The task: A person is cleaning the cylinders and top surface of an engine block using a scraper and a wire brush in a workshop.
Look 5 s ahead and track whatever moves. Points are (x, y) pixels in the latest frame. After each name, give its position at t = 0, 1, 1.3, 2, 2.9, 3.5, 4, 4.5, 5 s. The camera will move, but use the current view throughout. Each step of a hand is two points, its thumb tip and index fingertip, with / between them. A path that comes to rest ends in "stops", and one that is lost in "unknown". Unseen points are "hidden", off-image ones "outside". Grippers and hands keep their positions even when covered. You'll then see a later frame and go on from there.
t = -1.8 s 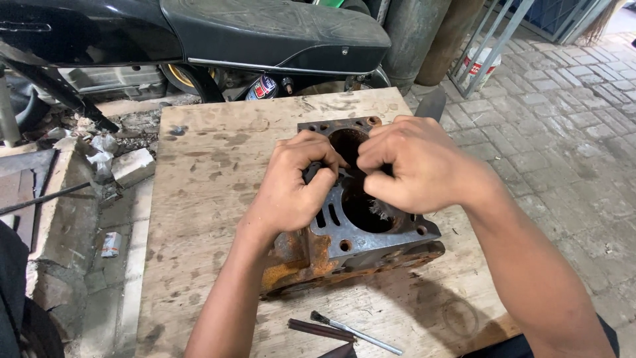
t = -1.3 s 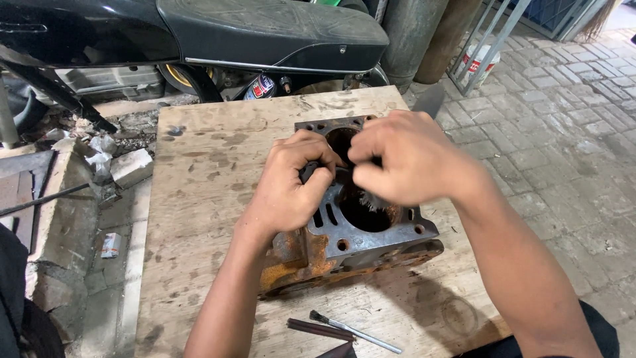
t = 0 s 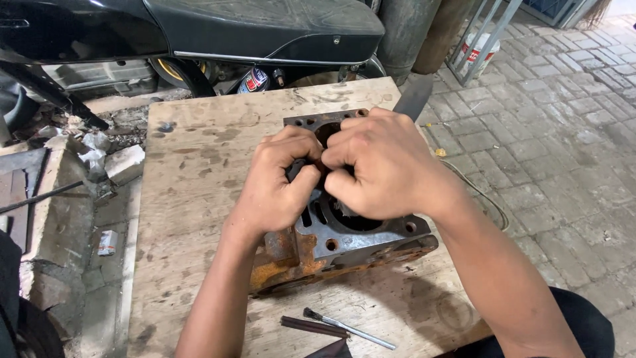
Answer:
dark-handled wire brush: (378, 154) (392, 147) (392, 142) (391, 162) (396, 138) (400, 127) (408, 134) (409, 167) (432, 189)
right hand: (334, 170)/(352, 185) (367, 163)/(389, 170) (370, 157)/(393, 163) (359, 191)/(374, 193) (363, 154)/(366, 162) (361, 140)/(366, 153) (372, 156)/(376, 165) (373, 202)/(378, 211) (409, 211)/(424, 226)

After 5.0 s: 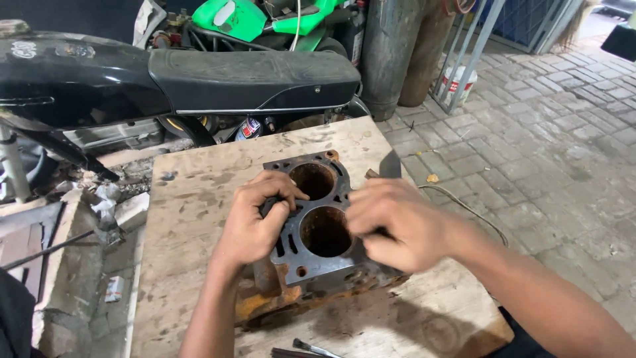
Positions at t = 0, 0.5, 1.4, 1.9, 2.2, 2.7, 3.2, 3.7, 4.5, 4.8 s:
dark-handled wire brush: (385, 214) (419, 264) (437, 264) (419, 268) (413, 249) (411, 275) (413, 276) (406, 263) (316, 323) (340, 342)
crumpled black rag: (269, 206) hidden hidden hidden hidden (332, 263) (256, 280) (269, 309) (270, 331) (267, 334)
left hand: (285, 206)/(294, 213) (327, 166)/(342, 124) (374, 227)/(379, 177) (374, 216)/(375, 192) (350, 264)/(364, 227) (342, 287)/(341, 261) (251, 294)/(241, 275) (275, 333)/(274, 309) (269, 339)/(270, 305) (260, 340)/(275, 322)
right hand: (367, 234)/(381, 247) (409, 254)/(424, 269) (433, 252)/(439, 262) (409, 243)/(425, 267) (421, 219)/(416, 248) (439, 255)/(402, 262) (396, 277)/(407, 252) (395, 279)/(400, 252) (300, 345)/(317, 298) (327, 354)/(336, 312)

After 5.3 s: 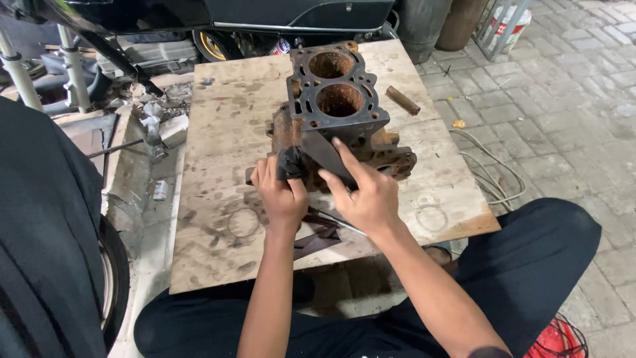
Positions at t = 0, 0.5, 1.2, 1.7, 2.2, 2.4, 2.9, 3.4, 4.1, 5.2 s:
dark-handled wire brush: (333, 163) (337, 166) (338, 172) (335, 163) (341, 174) (343, 171) (334, 160) (328, 162) (407, 172) (360, 185)
right hand: (323, 174)/(333, 145) (326, 175)/(337, 148) (330, 181)/(339, 156) (325, 173)/(333, 147) (330, 182)/(340, 157) (332, 180)/(344, 154) (323, 172)/(332, 146) (319, 167)/(328, 138) (400, 179)/(405, 158) (361, 163)/(369, 173)

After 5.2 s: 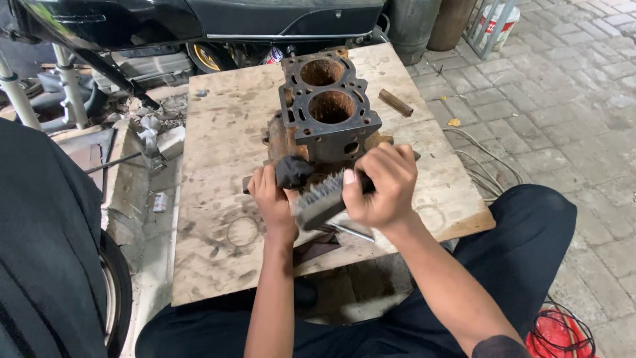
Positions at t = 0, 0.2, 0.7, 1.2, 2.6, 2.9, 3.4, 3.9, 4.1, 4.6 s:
dark-handled wire brush: (350, 189) (390, 155) (392, 151) (387, 160) (386, 173) (410, 169) (422, 170) (418, 166) (396, 161) (414, 163)
right hand: (350, 167)/(359, 177) (396, 138)/(396, 147) (403, 134)/(406, 144) (398, 140)/(400, 149) (397, 158)/(397, 166) (420, 156)/(418, 164) (427, 155)/(425, 165) (433, 154)/(429, 165) (410, 143)/(407, 156) (428, 146)/(424, 158)

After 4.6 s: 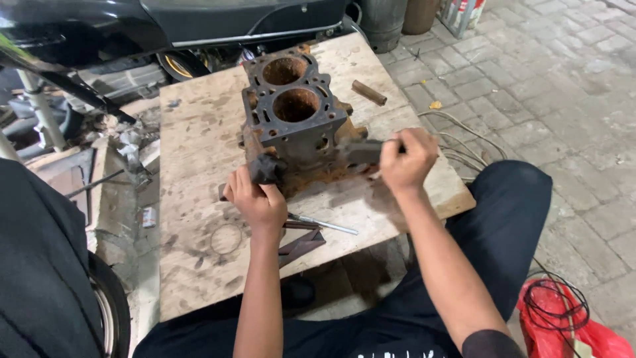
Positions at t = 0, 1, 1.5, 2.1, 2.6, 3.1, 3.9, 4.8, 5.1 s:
dark-handled wire brush: (385, 151) (392, 153) (397, 155) (345, 168) (364, 172) (376, 162) (371, 160) (392, 150) (372, 153)
right hand: (396, 132)/(394, 145) (401, 137)/(401, 151) (404, 141)/(403, 153) (355, 149)/(355, 160) (369, 153)/(369, 160) (383, 147)/(385, 155) (385, 142)/(385, 152) (398, 133)/(396, 144) (383, 133)/(383, 146)

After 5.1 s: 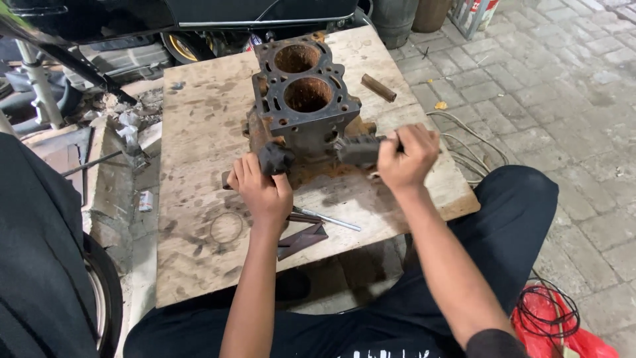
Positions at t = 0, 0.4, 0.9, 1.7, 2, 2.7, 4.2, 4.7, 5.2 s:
dark-handled wire brush: (382, 148) (381, 150) (401, 146) (388, 146) (420, 143) (419, 129) (394, 122) (397, 136) (375, 116)
right hand: (395, 128)/(394, 141) (394, 129)/(393, 142) (412, 135)/(410, 145) (400, 127)/(399, 141) (429, 127)/(422, 142) (419, 114)/(422, 132) (396, 103)/(396, 110) (393, 158)/(403, 132) (372, 134)/(383, 117)

